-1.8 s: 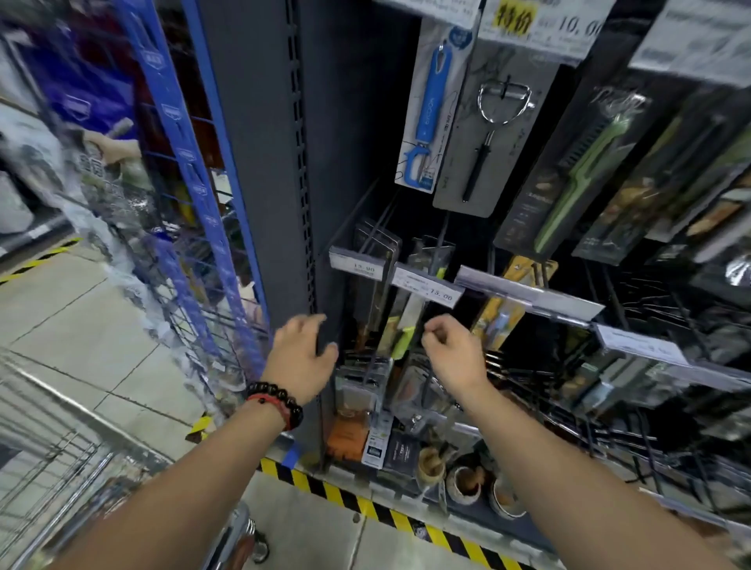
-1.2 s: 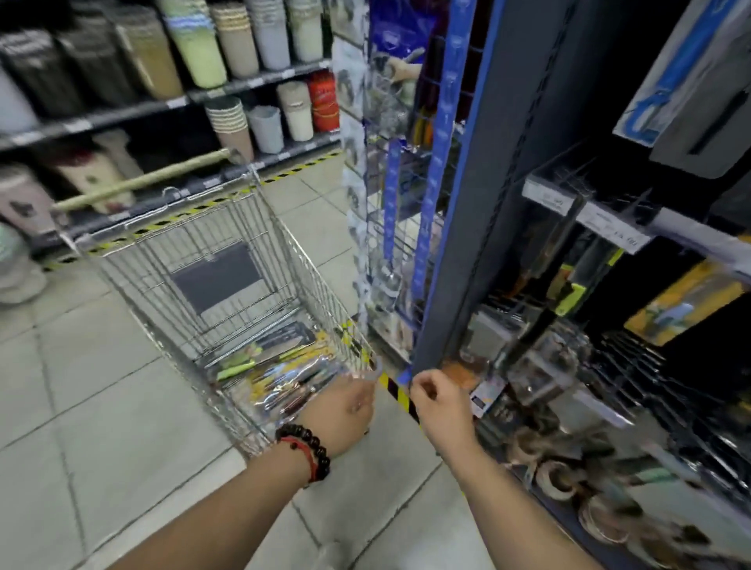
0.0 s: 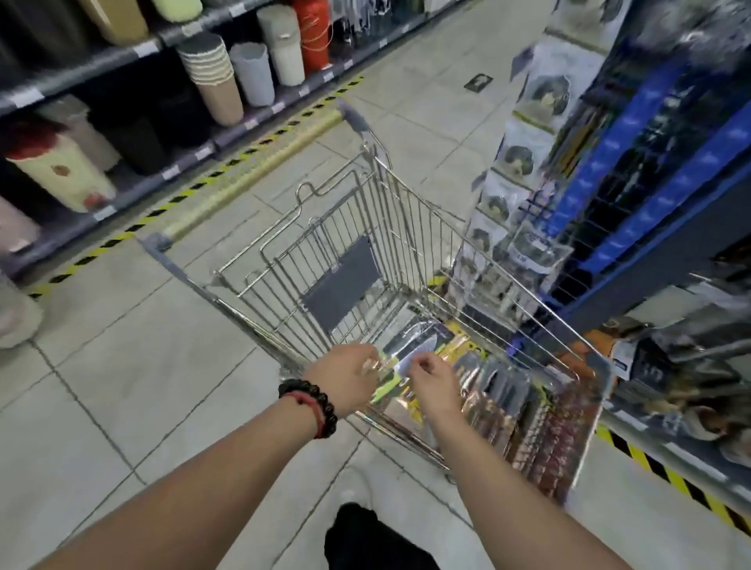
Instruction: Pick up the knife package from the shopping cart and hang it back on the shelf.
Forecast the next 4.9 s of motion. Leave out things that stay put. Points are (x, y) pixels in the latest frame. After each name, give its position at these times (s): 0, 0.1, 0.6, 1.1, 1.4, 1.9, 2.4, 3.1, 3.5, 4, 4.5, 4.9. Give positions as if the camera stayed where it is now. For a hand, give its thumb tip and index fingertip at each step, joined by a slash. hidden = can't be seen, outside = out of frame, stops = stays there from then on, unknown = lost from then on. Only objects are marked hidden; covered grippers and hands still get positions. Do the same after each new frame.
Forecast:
green-handled knife in black package: (405, 358) (405, 358) (405, 358) (404, 368) (405, 372) (407, 369) (430, 329) outside outside hidden outside outside
green-handled knife in black package: (393, 344) (393, 344) (393, 344) (391, 355) (391, 358) (386, 343) (387, 286) (445, 445) outside outside outside outside
left hand: (374, 365)/(378, 357) (370, 341)/(374, 333) (384, 326)/(385, 325) (381, 358)/(378, 353) (387, 354)/(382, 349) (388, 338)/(388, 333) (408, 267)/(400, 268) (465, 444)/(483, 444) outside outside outside outside
right hand: (410, 367)/(406, 369) (405, 355)/(400, 356) (409, 348)/(405, 349) (393, 365)/(411, 380) (386, 369)/(408, 381) (405, 354)/(411, 367) (433, 316)/(442, 313) outside outside unknown

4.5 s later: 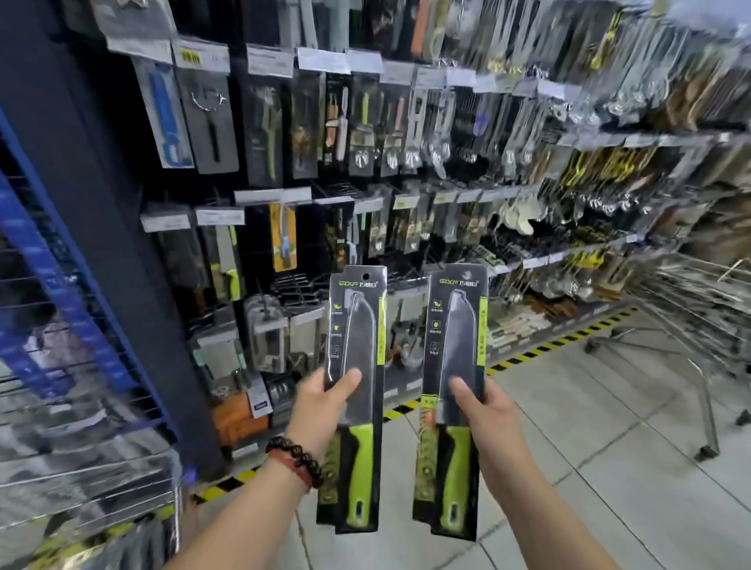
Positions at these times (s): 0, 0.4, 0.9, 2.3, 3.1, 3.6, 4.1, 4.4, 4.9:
green-handled knife in black package: (454, 400) (424, 284) (355, 250) (248, 232) (239, 213) (240, 216) (236, 217) (226, 154) (226, 154)
green-handled knife in black package: (356, 400) (346, 318) (304, 296) (224, 305) (226, 302) (230, 297) (237, 298) (241, 287) (236, 271)
left hand: (359, 369)/(359, 365) (348, 292)/(342, 295) (302, 280)/(302, 280) (223, 301)/(223, 301) (238, 295)/(231, 308) (240, 288)/(237, 299) (238, 293)/(238, 302) (238, 288)/(236, 287) (168, 243)/(98, 223)
right hand: (453, 378)/(448, 374) (410, 293)/(406, 294) (347, 274)/(348, 280) (242, 278)/(246, 286) (230, 270)/(231, 272) (231, 266)/(230, 270) (229, 254)/(235, 253) (238, 255)/(233, 250) (229, 261)/(223, 254)

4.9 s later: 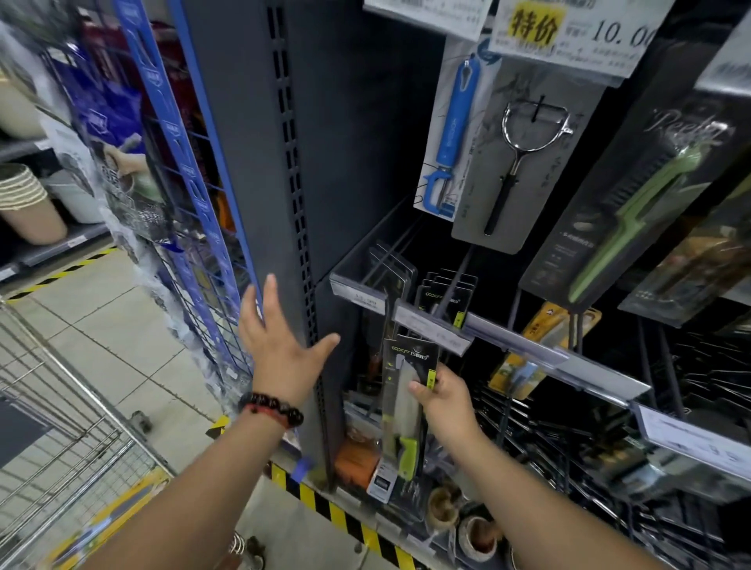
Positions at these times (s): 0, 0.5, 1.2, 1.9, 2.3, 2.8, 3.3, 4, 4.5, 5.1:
green-handled knife in black package: (406, 405) (411, 386) (401, 402) (388, 401) (398, 403) (410, 383) (399, 423) (395, 418) (424, 351) (434, 363)
left hand: (335, 331)/(268, 275) (319, 305)/(261, 237) (320, 307)/(259, 238) (319, 308)/(261, 239) (319, 307)/(261, 240) (319, 310)/(267, 240) (319, 310)/(269, 240) (319, 310)/(259, 242) (319, 308)/(263, 241) (318, 320)/(268, 261)
right hand: (409, 381)/(407, 370) (418, 356)/(420, 338) (417, 359)/(414, 359) (414, 350)/(412, 353) (412, 357)/(411, 356) (418, 353)/(419, 336) (417, 377)/(420, 382) (417, 358)/(414, 350) (447, 330)/(453, 319) (457, 379)/(454, 381)

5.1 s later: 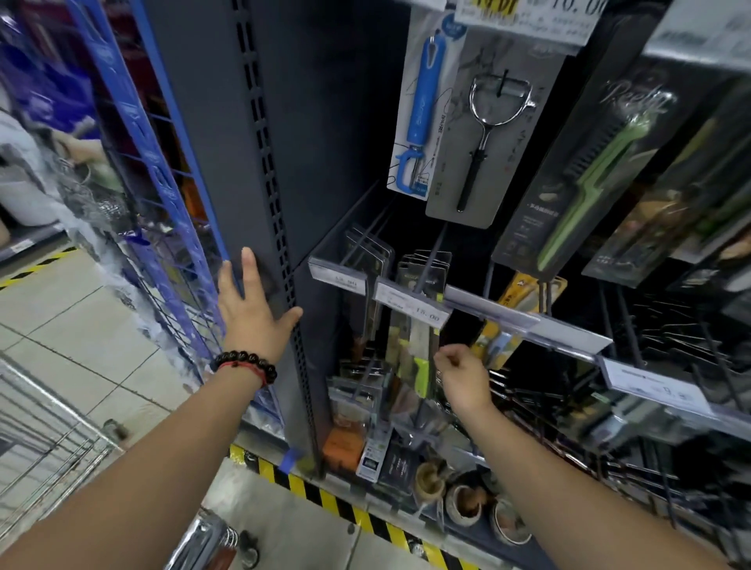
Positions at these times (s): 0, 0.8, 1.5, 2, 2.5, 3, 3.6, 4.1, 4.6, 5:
fruit knife in yellow package: hidden (94, 557) (94, 557) (94, 557) (94, 557) (92, 556) (95, 562) (41, 556) outside hidden
fruit knife in yellow package: hidden (87, 535) (87, 535) (87, 535) (87, 535) (87, 529) (40, 540) outside outside outside
left hand: (299, 307)/(243, 250) outside outside outside outside/(8, 529) (52, 554)/(59, 543) (7, 566)/(22, 557) outside/(18, 508) outside outside
right hand: (439, 354)/(436, 357) outside outside outside outside outside/(68, 566) (57, 566)/outside (22, 542)/(56, 547) outside unknown

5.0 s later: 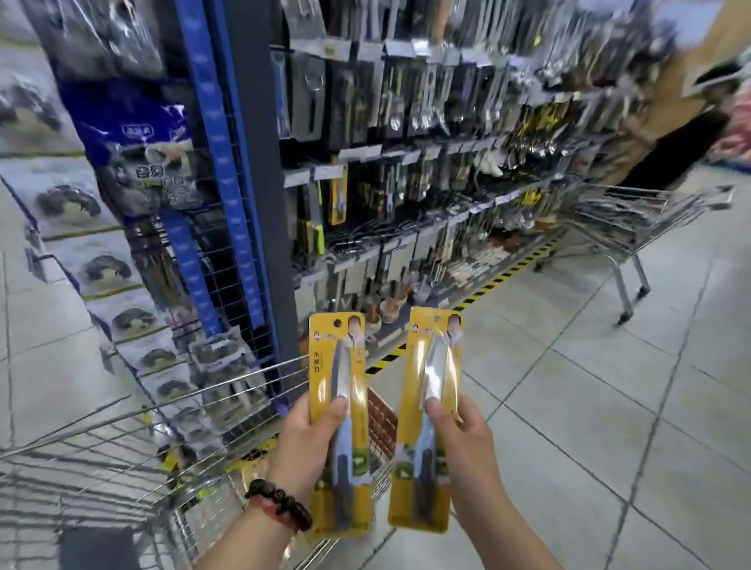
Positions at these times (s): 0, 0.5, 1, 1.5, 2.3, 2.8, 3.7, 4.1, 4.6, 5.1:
fruit knife in yellow package: (426, 418) (607, 335) (581, 261) (507, 210) (388, 182) (366, 178) (338, 174) (340, 150) stops
fruit knife in yellow package: (339, 423) (502, 343) (503, 285) (461, 232) (387, 200) (363, 199) (360, 204) (362, 199) (363, 196) (355, 191)
left hand: (346, 397)/(347, 394) (518, 321)/(509, 322) (508, 268)/(503, 266) (461, 217)/(454, 218) (374, 189)/(381, 197) (354, 196)/(362, 196) (351, 204)/(356, 210) (356, 198)/(358, 197) (356, 194)/(354, 195) (289, 172)/(263, 153)
right hand: (429, 399)/(422, 403) (583, 323)/(575, 327) (561, 259)/(557, 264) (491, 217)/(489, 221) (376, 193)/(374, 196) (356, 196)/(352, 194) (333, 195)/(333, 200) (348, 192)/(345, 196) (356, 177)/(355, 187) (350, 177)/(348, 177)

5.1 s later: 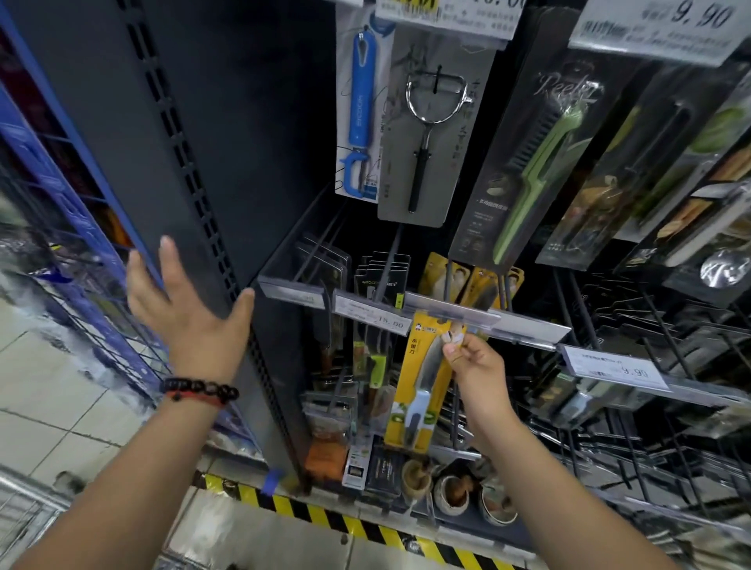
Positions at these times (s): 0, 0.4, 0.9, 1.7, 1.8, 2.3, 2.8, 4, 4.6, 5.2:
fruit knife in yellow package: (422, 382) (423, 378) (420, 381) (423, 385) (423, 369) (431, 323) (427, 334) hidden hidden hidden
left hand: (249, 291)/(168, 243) (250, 289)/(168, 227) (248, 290)/(169, 226) (247, 290)/(170, 226) (247, 289)/(170, 227) (247, 291)/(171, 229) (231, 365)/(222, 342) unknown
right hand: (447, 343)/(437, 340) (445, 340)/(439, 339) (442, 339)/(432, 333) (451, 331)/(442, 329) (450, 322)/(443, 318) (457, 314)/(454, 320) (413, 377)/(403, 380) unknown

